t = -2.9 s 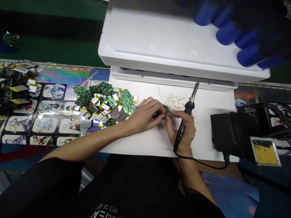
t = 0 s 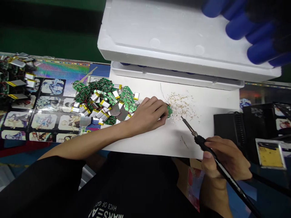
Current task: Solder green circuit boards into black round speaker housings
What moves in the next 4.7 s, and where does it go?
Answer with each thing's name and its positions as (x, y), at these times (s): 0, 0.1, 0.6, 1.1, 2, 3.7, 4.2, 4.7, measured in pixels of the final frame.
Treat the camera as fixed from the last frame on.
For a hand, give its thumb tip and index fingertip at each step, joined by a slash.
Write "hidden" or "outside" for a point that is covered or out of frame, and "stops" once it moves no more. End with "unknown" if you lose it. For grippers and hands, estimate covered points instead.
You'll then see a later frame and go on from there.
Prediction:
black soldering iron: (214, 159) (214, 158) (205, 136) (204, 138) (200, 140) hidden (208, 134) (207, 138)
black and blue round speaker housing: (166, 111) (167, 111) (167, 111) (167, 110) (164, 102) (35, 31) stops
green circuit board: (169, 111) (170, 111) (170, 111) (170, 110) (169, 96) (42, 15) stops
black and blue round speaker housing: hidden hidden hidden hidden hidden outside (173, 123) (167, 128)
left hand: (165, 113)/(164, 114) (165, 113)/(165, 114) (165, 113)/(164, 114) (166, 115)/(166, 115) (161, 109)/(159, 88) (219, 8)/outside (167, 132)/(168, 125) (128, 102)/(130, 95)
right hand: (203, 147)/(206, 143) (205, 146)/(208, 141) (199, 129)/(202, 125) (196, 130)/(198, 126) (191, 131)/(193, 127) unknown

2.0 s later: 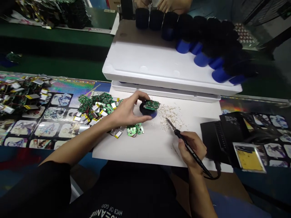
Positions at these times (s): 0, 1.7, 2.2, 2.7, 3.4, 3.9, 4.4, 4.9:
black soldering iron: (187, 146) hidden (194, 140) (193, 144) (173, 124) (186, 125) (199, 137) (191, 132)
black and blue round speaker housing: (148, 110) (61, 67) stops
green circuit board: (152, 105) (66, 59) stops
black and blue round speaker housing: hidden (179, 37) (161, 130) (158, 136) (158, 136) (158, 136) (153, 123) (153, 123)
green circuit board: hidden hidden hidden (124, 111) (153, 112) (164, 116) (178, 129) (173, 126)
left hand: (150, 117)/(148, 100) (185, 49)/(185, 41) (155, 138)/(156, 131) (124, 112)/(126, 107) (155, 114)/(146, 108) (154, 122)/(153, 114) (156, 131)/(159, 122) (156, 122)/(155, 122)

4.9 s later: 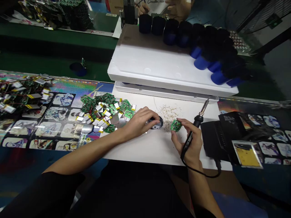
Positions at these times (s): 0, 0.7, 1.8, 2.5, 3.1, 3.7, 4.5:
black soldering iron: (193, 131) (174, 131) (179, 125) (177, 129) (200, 128) (198, 142) (196, 142)
green circuit board: (176, 125) (160, 127) (159, 126) stops
left hand: (159, 122)/(158, 122) (161, 119)/(156, 119) (163, 124)/(160, 125) (159, 125)/(158, 127) (156, 125)/(156, 128) stops
right hand: (172, 132)/(183, 122) (161, 134)/(162, 125) (163, 124)/(169, 120) (162, 127)/(167, 124) (200, 127)/(200, 118) (191, 134)/(188, 132) (184, 134)/(181, 133)

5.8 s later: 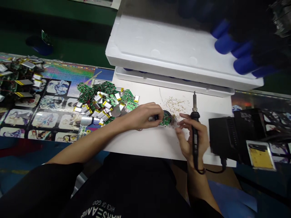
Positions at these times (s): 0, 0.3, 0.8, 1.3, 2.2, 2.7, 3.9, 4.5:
black soldering iron: (195, 130) (185, 127) (187, 124) (192, 134) (203, 158) (203, 157) (224, 147) (197, 128)
black and blue round speaker housing: (166, 117) (166, 117) (167, 115) (166, 115) (166, 115) (166, 114) (165, 116) (160, 125)
green circuit board: (166, 119) (167, 119) (168, 117) (169, 117) (168, 116) (168, 116) (168, 118) (165, 127)
left hand: (160, 120)/(160, 123) (162, 120)/(162, 122) (166, 122)/(165, 123) (166, 121)/(166, 122) (166, 121)/(165, 122) (165, 121)/(164, 122) (165, 123)/(163, 120) (160, 134)/(161, 131)
right hand: (176, 129)/(183, 122) (166, 127)/(175, 117) (170, 125)/(177, 115) unknown

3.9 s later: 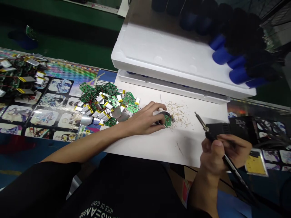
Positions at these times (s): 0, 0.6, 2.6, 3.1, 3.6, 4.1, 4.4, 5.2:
black soldering iron: (221, 151) (195, 132) (196, 128) (197, 134) (202, 140) (200, 132) (217, 140) (176, 136)
black and blue round speaker housing: (165, 119) (159, 127) hidden (71, 42) stops
green circuit board: (167, 121) (165, 130) hidden (74, 36) stops
black and blue round speaker housing: (159, 5) (159, 5) outside (170, 138) (170, 137) (170, 137) (173, 137) (163, 125)
green circuit board: hidden hidden hidden hidden (127, 103) (179, 119) (195, 129) (163, 126)
left hand: (165, 126)/(163, 123) (160, 137)/(160, 134) outside (166, 145)/(176, 125) (133, 109)/(133, 106) (187, 125)/(169, 114) (172, 145)/(181, 123) (159, 125)/(158, 125)
right hand: (215, 137)/(216, 139) (189, 124)/(189, 120) (188, 130)/(185, 125) (185, 131)/(186, 127) (191, 132)/(193, 127) (167, 128)/(190, 123) (183, 135)/(205, 130) (163, 134)/(165, 125)

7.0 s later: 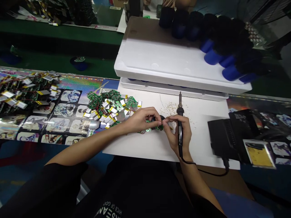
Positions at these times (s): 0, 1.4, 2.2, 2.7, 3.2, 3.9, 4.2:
black soldering iron: (180, 125) (177, 125) (177, 128) (191, 137) (195, 139) (201, 141) (200, 141)
left hand: (162, 124)/(160, 124) (160, 120)/(159, 122) (157, 124)/(158, 126) stops
right hand: (164, 123)/(171, 118) (163, 124)/(168, 119) (161, 130)/(165, 123) (182, 134)/(179, 123) unknown

